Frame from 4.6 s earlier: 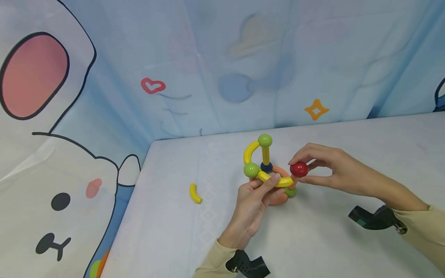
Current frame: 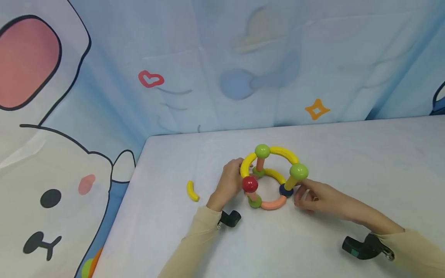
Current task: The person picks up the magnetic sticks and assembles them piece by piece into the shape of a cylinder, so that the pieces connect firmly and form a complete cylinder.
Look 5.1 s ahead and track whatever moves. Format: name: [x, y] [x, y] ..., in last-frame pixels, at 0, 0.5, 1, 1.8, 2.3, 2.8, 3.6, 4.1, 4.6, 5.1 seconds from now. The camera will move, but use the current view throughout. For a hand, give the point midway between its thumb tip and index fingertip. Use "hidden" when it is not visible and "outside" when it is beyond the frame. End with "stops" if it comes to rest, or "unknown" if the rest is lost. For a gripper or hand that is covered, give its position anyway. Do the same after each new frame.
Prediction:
magnetic stick and ball frame: [271, 177] [268, 178] [267, 178] [267, 177] [267, 177] [267, 176] [268, 170] stops
curved yellow magnetic stick: [245, 164] [245, 162] [245, 160] [246, 160] [246, 159] [246, 158] [254, 146] stops
left hand: [263, 170] [257, 168] [254, 189] [260, 187] [259, 192] [264, 194] [259, 180] [260, 181] [260, 180] [219, 174]
right hand: [303, 194] [307, 192] [296, 189] [293, 187] [306, 179] unknown

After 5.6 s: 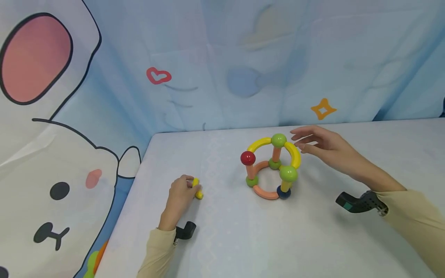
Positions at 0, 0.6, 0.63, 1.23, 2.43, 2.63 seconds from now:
curved yellow magnetic stick: [197, 188] [219, 191] [223, 191] [266, 182] [264, 176] [265, 176]
left hand: [210, 181] [233, 184] [237, 185] [279, 176] [278, 169] [278, 170]
right hand: [305, 140] [300, 164] [299, 167] [294, 181] [291, 179] [280, 169]

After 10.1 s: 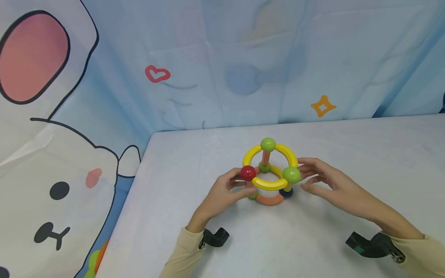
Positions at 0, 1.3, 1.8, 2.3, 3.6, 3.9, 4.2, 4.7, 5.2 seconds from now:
right hand: [306, 171] [300, 161] [303, 173] [302, 187] [298, 193] [296, 192] [295, 193] [298, 192] [299, 190]

